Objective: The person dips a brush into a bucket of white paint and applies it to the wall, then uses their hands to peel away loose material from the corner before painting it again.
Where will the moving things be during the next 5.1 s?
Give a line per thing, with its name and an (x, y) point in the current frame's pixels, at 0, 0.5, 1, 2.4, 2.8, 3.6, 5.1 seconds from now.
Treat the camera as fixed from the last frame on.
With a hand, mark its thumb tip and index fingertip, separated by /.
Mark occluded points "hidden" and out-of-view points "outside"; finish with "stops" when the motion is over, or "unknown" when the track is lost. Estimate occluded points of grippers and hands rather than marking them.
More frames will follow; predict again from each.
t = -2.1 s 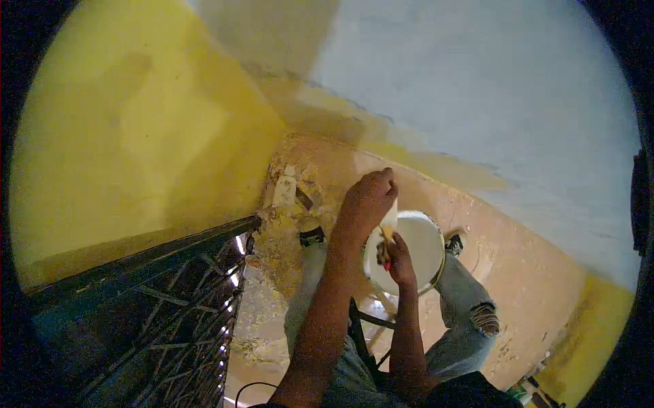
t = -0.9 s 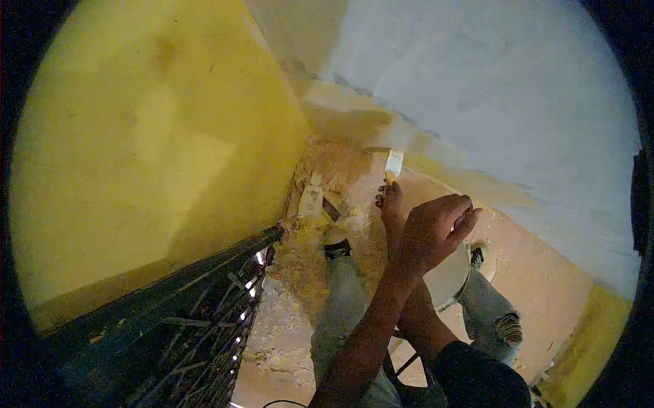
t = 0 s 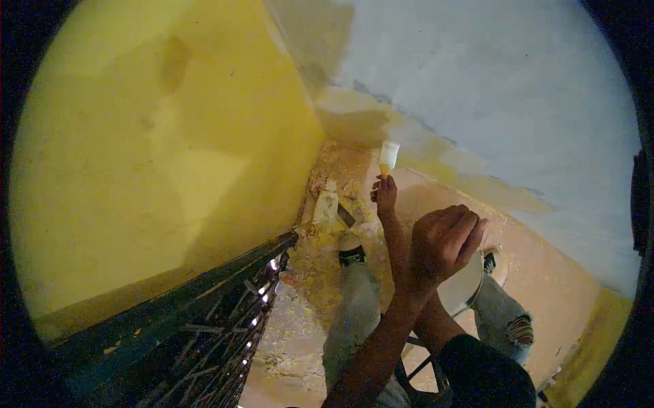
yellow-handled paintbrush: (385, 167) (394, 137) (370, 162) (327, 111) (335, 134) (309, 120) (404, 164)
left hand: (478, 221)/(471, 223) (443, 221)/(439, 227) (443, 212)/(441, 219) (267, 215)/(308, 216) (285, 220)/(321, 221) (326, 216)/(348, 221) (340, 196)/(359, 203)
right hand: (385, 174)/(378, 177) (394, 147)/(382, 153) (368, 170)/(362, 175) (327, 121)/(317, 128) (333, 146)/(329, 145) (310, 131)/(302, 135) (406, 170)/(396, 176)

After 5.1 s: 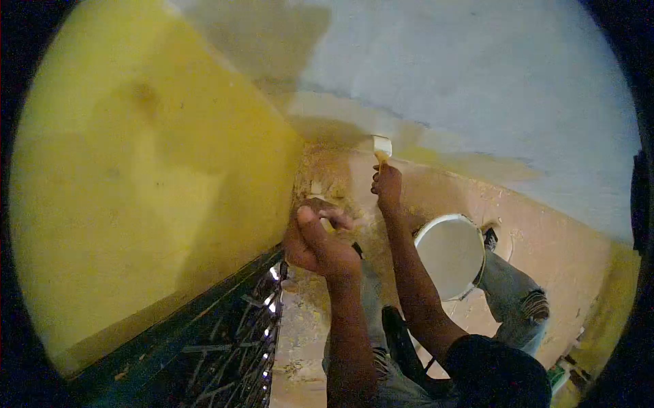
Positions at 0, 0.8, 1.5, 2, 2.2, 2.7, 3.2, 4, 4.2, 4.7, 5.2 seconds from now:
yellow-handled paintbrush: (381, 156) (401, 165) (395, 170) (433, 161) (426, 160) (381, 177) (403, 154) (406, 153) (417, 161) (414, 171) (436, 163)
left hand: (298, 209)/(323, 211) (343, 187)/(371, 195) (349, 184)/(376, 193) (358, 180)/(380, 192) (352, 181)/(375, 193) (346, 179)/(372, 189) (347, 178)/(371, 191) (341, 178)/(366, 187) (347, 176)/(371, 188) (354, 174)/(378, 187) (371, 169)/(390, 184)
right hand: (384, 162)/(375, 169) (402, 172)/(395, 180) (396, 175)/(389, 179) (435, 171)/(424, 182) (425, 168)/(413, 168) (381, 180)/(374, 187) (403, 169)/(391, 176) (408, 163)/(396, 171) (415, 173)/(405, 175) (412, 179)/(405, 186) (436, 175)/(425, 176)

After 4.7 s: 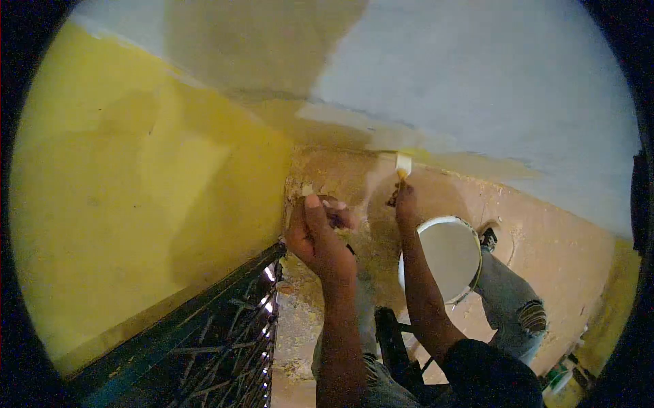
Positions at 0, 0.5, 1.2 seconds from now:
yellow-handled paintbrush: (403, 173) (421, 167) (467, 233)
left hand: (303, 198)/(332, 209) (319, 193)/(344, 206) (407, 183)/(409, 186)
right hand: (400, 182)/(394, 189) (421, 180)/(409, 181) (469, 246)/(463, 248)

